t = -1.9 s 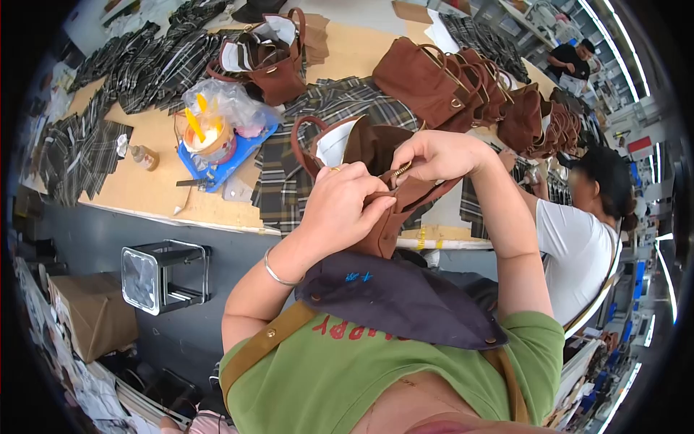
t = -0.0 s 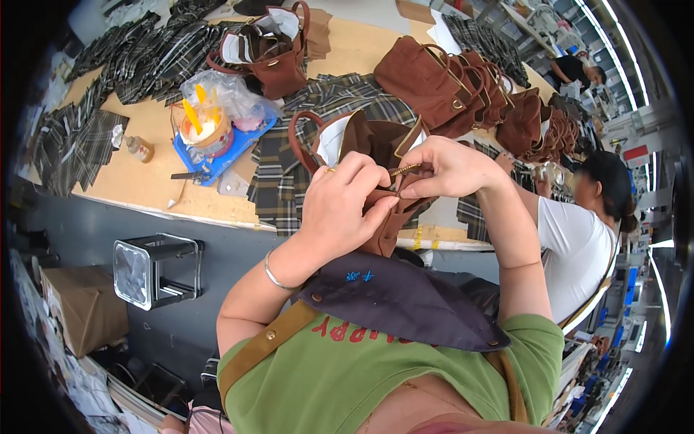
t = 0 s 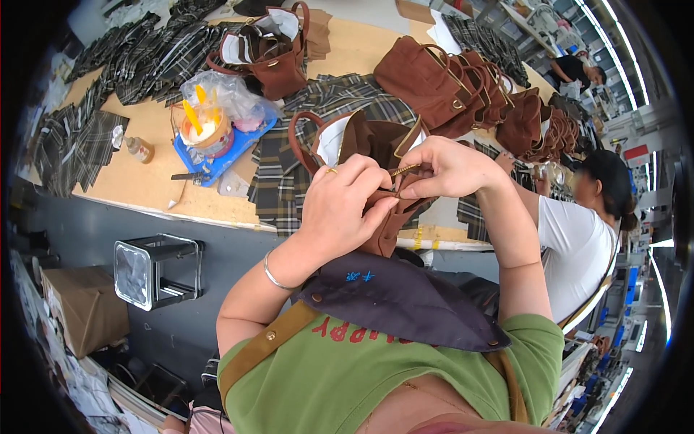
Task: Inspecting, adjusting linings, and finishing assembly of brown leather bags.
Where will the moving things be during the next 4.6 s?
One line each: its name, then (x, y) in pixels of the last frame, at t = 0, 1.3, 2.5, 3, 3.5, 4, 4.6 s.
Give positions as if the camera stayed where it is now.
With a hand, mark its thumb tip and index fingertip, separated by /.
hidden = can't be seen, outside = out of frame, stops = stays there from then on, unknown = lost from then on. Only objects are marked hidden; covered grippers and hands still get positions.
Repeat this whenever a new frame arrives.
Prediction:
left hand: (391, 198)/(383, 184) (372, 167)/(371, 156) (378, 170)/(377, 162) (378, 171)/(375, 164) (375, 168)/(372, 160) (404, 194)/(389, 192) (404, 192)/(395, 191)
right hand: (406, 199)/(401, 191) (400, 184)/(412, 165) (396, 181)/(402, 177) (396, 178)/(401, 171) (401, 173)/(412, 152) (410, 173)/(426, 153) (410, 176)/(433, 159)

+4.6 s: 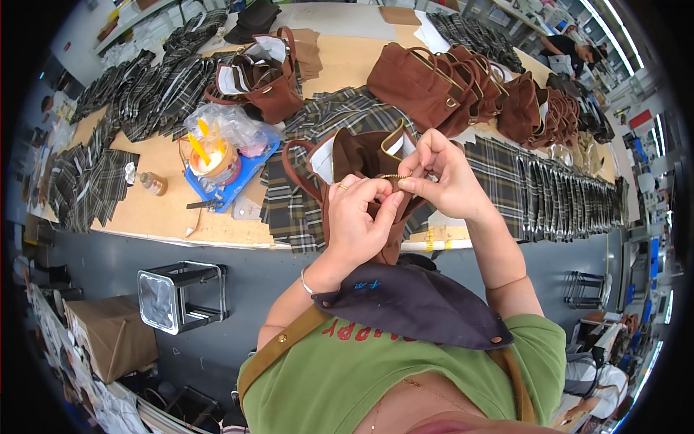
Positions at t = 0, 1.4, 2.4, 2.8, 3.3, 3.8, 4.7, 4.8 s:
brown leather bag: (367, 184) (364, 182) (356, 191) (387, 198) (391, 195) (385, 194) stops
left hand: (400, 199)/(391, 199) (360, 203)/(366, 195) (341, 219)/(345, 212) (354, 201)/(354, 195) (375, 209)/(377, 195) (375, 194)/(365, 182) (370, 207)/(375, 184) (361, 209)/(371, 186)
right hand: (403, 184)/(422, 163) (421, 207)/(414, 193) (363, 207)/(368, 202) (365, 208)/(367, 195) (393, 204)/(392, 199) (392, 211)/(388, 206) stops

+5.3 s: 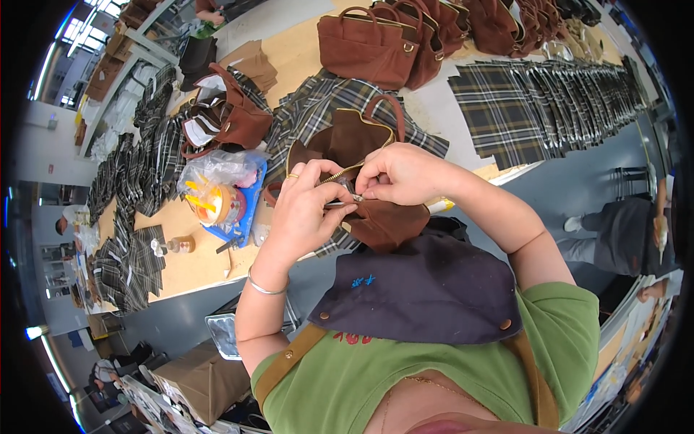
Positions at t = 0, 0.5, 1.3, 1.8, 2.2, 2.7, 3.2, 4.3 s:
left hand: (347, 208)/(342, 199) (348, 207)/(341, 200) (339, 210)/(333, 201) (333, 203)/(330, 193) (337, 197)/(335, 191) (345, 192)/(337, 186) (350, 184)/(339, 182) (356, 186)/(344, 182)
right hand: (370, 195)/(364, 192) (373, 196)/(367, 197) (364, 212)/(369, 213) (360, 175)/(359, 177) (361, 174)/(363, 175) (364, 170)/(364, 177) (362, 171)/(361, 176) (366, 168)/(367, 176)

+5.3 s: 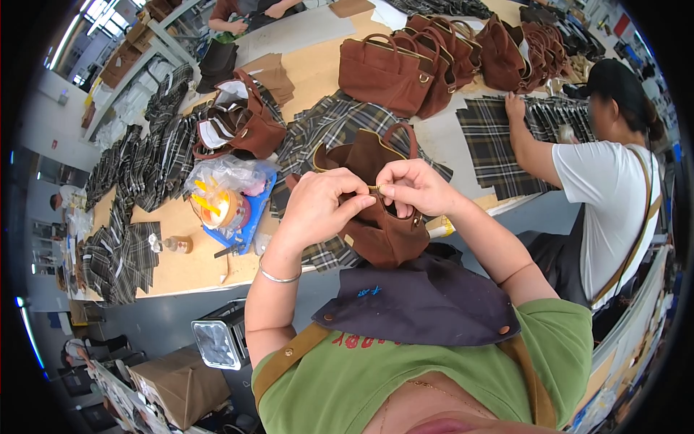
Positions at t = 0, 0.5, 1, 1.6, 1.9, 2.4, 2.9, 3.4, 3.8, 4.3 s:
left hand: (367, 202)/(360, 197) (368, 196)/(359, 192) (370, 196)/(363, 193) (369, 201)/(364, 196) (362, 195)/(367, 183) (353, 192)/(348, 182) (363, 216)/(365, 198) (364, 217)/(361, 209) (360, 200)/(340, 162) (364, 190)/(359, 183)
right hand: (383, 188)/(382, 194) (381, 188)/(380, 196) (382, 212)/(393, 202) (380, 212)/(387, 210) (381, 204)/(387, 203) (396, 214)/(404, 192) (394, 224)/(397, 200) (402, 220)/(393, 208) (399, 205)/(395, 205) (385, 201)/(399, 198)

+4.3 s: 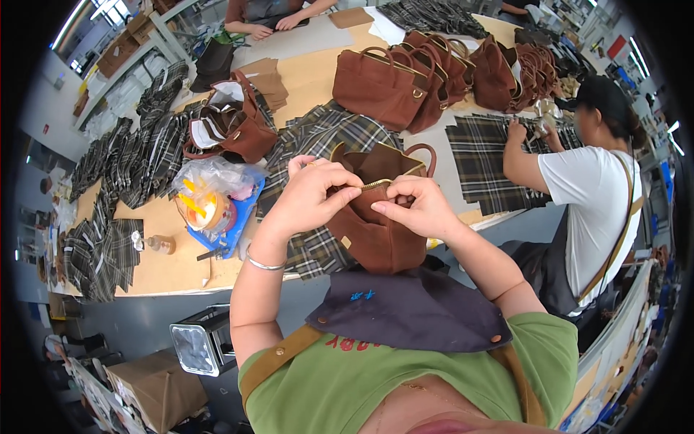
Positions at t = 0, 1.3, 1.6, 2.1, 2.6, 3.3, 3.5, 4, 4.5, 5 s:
brown leather bag: (377, 210) (378, 212) (379, 213) (387, 210) (389, 210) (388, 211) (381, 208) (392, 210) (419, 169) (373, 185)
left hand: (356, 199)/(352, 192) (362, 204)/(360, 203) (362, 199)/(361, 199) (365, 192)/(363, 184) (372, 182)/(363, 185) (372, 187)/(366, 188) (347, 157)/(346, 145) (339, 167)/(349, 172) (380, 219)/(353, 150) (323, 212)/(308, 183)
right hand: (376, 211)/(390, 209) (373, 215)/(379, 214) (384, 205)/(388, 207) (407, 193)/(407, 194) (409, 197)/(411, 198) (409, 200)/(413, 203) (409, 202)/(413, 203) (431, 189)/(436, 188) (499, 145)/(494, 137) (466, 155)/(461, 144)

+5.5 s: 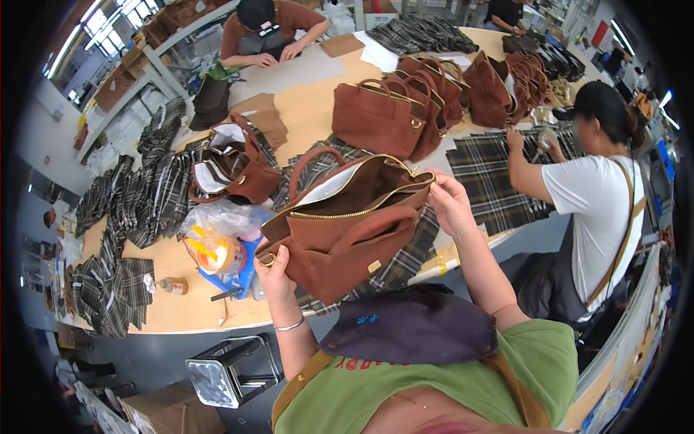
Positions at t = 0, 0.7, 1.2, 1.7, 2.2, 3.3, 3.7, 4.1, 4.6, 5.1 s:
brown leather bag: (345, 225) (292, 94) (315, 121) stops
brown leather bag: (235, 165) (235, 165) (228, 163) (260, 133) (358, 211) (353, 241) (352, 239) (355, 235) (351, 239) (343, 232)
left hand: (285, 249)/(272, 232) (294, 112)/(278, 105) (272, 166)/(250, 152) (231, 110)/(227, 105) (395, 268)/(407, 258) (355, 277)/(361, 268) (340, 271)/(340, 267) (368, 282)/(363, 276) (351, 265)/(355, 251) (369, 259)/(366, 254)
right hand: (432, 188)/(428, 182) (411, 254)/(413, 232) (415, 251)/(417, 230) (390, 219)/(389, 204) (405, 222)/(385, 223) (381, 239)/(367, 240) (379, 215)/(368, 215) (381, 249)/(369, 240) (377, 243)/(376, 239) (360, 220)/(353, 218)

